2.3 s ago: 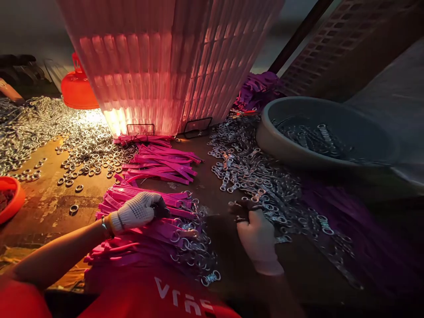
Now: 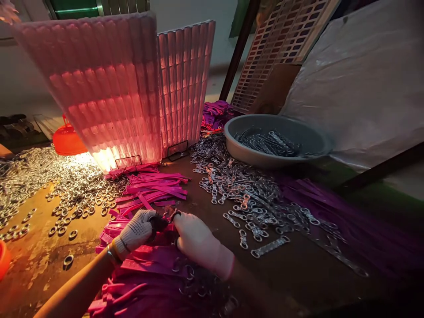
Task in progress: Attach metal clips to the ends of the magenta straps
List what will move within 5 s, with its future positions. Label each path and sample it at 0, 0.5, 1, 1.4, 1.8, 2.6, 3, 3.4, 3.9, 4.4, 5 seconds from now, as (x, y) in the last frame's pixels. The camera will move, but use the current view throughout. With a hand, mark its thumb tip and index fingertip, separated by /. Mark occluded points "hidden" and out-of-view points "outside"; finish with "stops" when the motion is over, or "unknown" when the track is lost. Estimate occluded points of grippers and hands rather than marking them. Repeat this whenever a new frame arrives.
bunch of metal rings: hidden hidden (147, 222) (153, 225) (151, 231) hidden hidden (170, 217) (140, 222) (138, 232) hidden
metal clip: (170, 217) (163, 231) hidden hidden hidden hidden hidden hidden hidden hidden hidden
magenta strap: (163, 231) (158, 239) hidden hidden hidden hidden hidden hidden hidden hidden hidden
metal clip: hidden hidden hidden (202, 189) (165, 221) (158, 229) (170, 222) (186, 209) (171, 200) (163, 253) (158, 222)
magenta strap: hidden hidden hidden hidden hidden hidden hidden hidden (161, 200) (152, 235) (142, 267)
left hand: (160, 224)/(160, 229) (150, 234)/(155, 239) (154, 206)/(158, 207) (159, 206)/(161, 208) (156, 211)/(160, 213) (156, 234)/(155, 241) (165, 225)/(165, 231) (182, 204)/(181, 208) (142, 202)/(149, 201) (144, 210)/(146, 215) (144, 218)/(144, 235)
right hand: (181, 231)/(173, 225) (174, 240)/(171, 235) (210, 187)/(207, 187) (204, 193)/(200, 190) (163, 221)/(157, 211) (173, 234)/(157, 227) (188, 235)/(182, 231) (187, 206)/(183, 208) (173, 199)/(170, 200) (160, 255)/(164, 260) (169, 229)/(153, 225)

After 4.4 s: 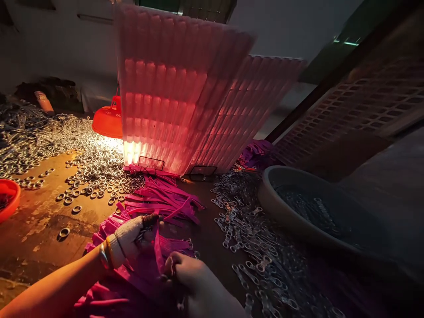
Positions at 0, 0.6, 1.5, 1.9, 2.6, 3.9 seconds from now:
bunch of metal rings: (143, 236) hidden hidden hidden hidden (145, 277)
metal clip: (167, 276) (172, 239) (177, 252) (171, 270) (186, 293) hidden
magenta strap: (158, 247) (141, 279) (137, 281) (130, 292) (151, 263) hidden
left hand: (156, 217)/(156, 223) (161, 229)/(153, 246) (169, 256)/(169, 265) (157, 268)/(170, 276) (154, 230)/(149, 233) (170, 258)/(162, 272)
right hand: (163, 276)/(166, 284) (181, 253)/(165, 240) (192, 268)/(182, 260) (184, 279)/(178, 271) (211, 292)/(201, 277) (176, 267)/(170, 252)

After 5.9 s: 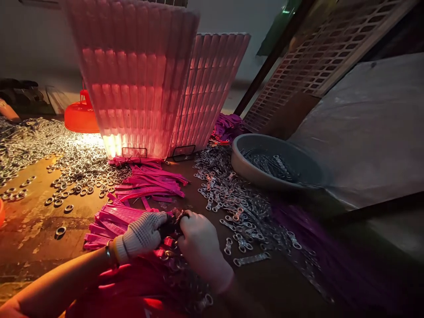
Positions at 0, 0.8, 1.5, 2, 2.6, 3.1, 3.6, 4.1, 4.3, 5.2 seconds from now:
bunch of metal rings: hidden hidden (147, 226) (143, 235) (138, 249) (125, 252) (110, 256) hidden hidden (146, 213)
metal clip: (175, 221) (166, 239) hidden hidden hidden hidden hidden hidden hidden hidden
metal clip: hidden hidden (222, 239) (168, 236) (161, 236) (157, 234) (144, 233) (140, 238) (135, 233) (176, 200)
left hand: (172, 226)/(167, 233) (159, 231)/(159, 239) (153, 205)/(158, 209) unknown
right hand: (189, 232)/(181, 229) (172, 240)/(174, 238) (228, 248)/(224, 247) (178, 239)/(162, 224) (163, 228)/(160, 209) (153, 224)/(152, 218) (141, 228)/(142, 217) (142, 246)/(133, 226) (144, 242)/(140, 236) (182, 200)/(176, 199)

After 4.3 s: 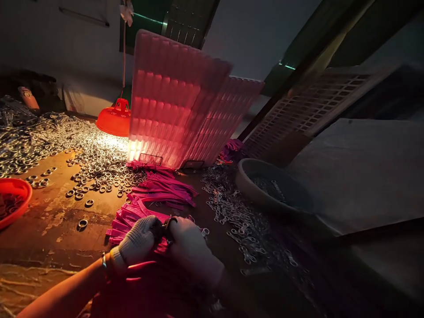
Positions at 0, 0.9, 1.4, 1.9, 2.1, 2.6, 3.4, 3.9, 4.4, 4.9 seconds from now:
bunch of metal rings: hidden (172, 214) (154, 200) hidden hidden hidden (155, 211) (176, 221) hidden hidden
metal clip: (166, 230) (193, 207) (180, 258) (188, 211) (187, 219) (189, 227) (204, 251) (204, 251) hidden hidden
magenta strap: hidden (173, 190) (166, 216) (174, 249) (177, 257) (174, 257) (170, 237) hidden hidden hidden
metal clip: hidden hidden hidden hidden hidden hidden hidden (224, 212) (197, 219) (194, 233)
left hand: (164, 228)/(159, 235) (184, 202)/(183, 204) (161, 189)/(165, 190) (186, 204)/(179, 212) (192, 215)/(184, 221) (191, 224)/(187, 232) (163, 202)/(164, 200) (188, 213)/(188, 209) (191, 215)/(194, 210) (197, 220)/(193, 227)
right hand: (174, 239)/(168, 233) (199, 207)/(193, 206) (188, 255)/(178, 255) (198, 220)/(189, 216) (198, 228)/(189, 224) (198, 236)/(191, 231) unknown

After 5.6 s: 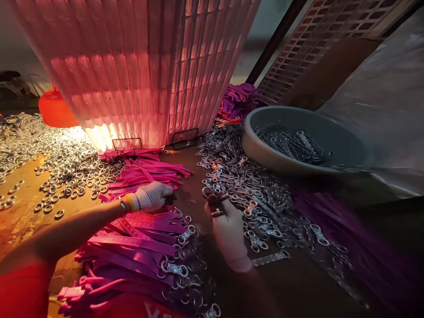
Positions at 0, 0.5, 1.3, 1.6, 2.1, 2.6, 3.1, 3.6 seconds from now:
bunch of metal rings: hidden hidden hidden hidden hidden (124, 235) (136, 246) hidden
metal clip: (209, 195) (184, 210) (169, 224) (167, 224) (159, 241) (182, 238) (182, 238) hidden
magenta strap: (151, 179) (148, 188) (143, 205) (143, 202) (141, 206) hidden hidden hidden
metal clip: hidden hidden hidden hidden hidden hidden (203, 201) (158, 245)
right hand: (206, 199)/(198, 195) (194, 222)/(180, 210) (181, 235)/(174, 241) (183, 242)/(172, 233) (167, 247)/(168, 241) (208, 209)/(208, 208) (207, 205)/(201, 201) (162, 244)/(149, 234)

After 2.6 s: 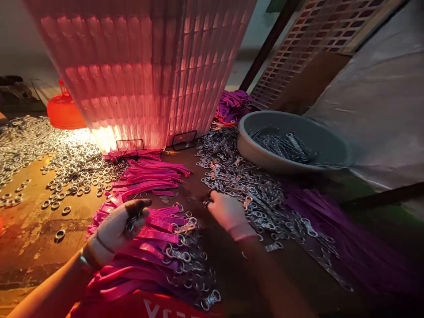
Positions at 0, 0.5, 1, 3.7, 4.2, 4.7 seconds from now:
bunch of metal rings: (132, 224) (143, 235) hidden (134, 242) hidden hidden
metal clip: hidden (203, 198) (163, 234) (162, 287) (178, 258) (195, 258)
magenta strap: hidden hidden hidden (157, 240) (152, 276) (156, 296)
left hand: (143, 205)/(148, 204) (156, 214)/(163, 203) unknown
right hand: (208, 205)/(208, 204) (206, 202)/(202, 199) (168, 232)/(155, 224) (155, 287)/(141, 280) (197, 267)/(178, 257) (206, 274)/(196, 268)

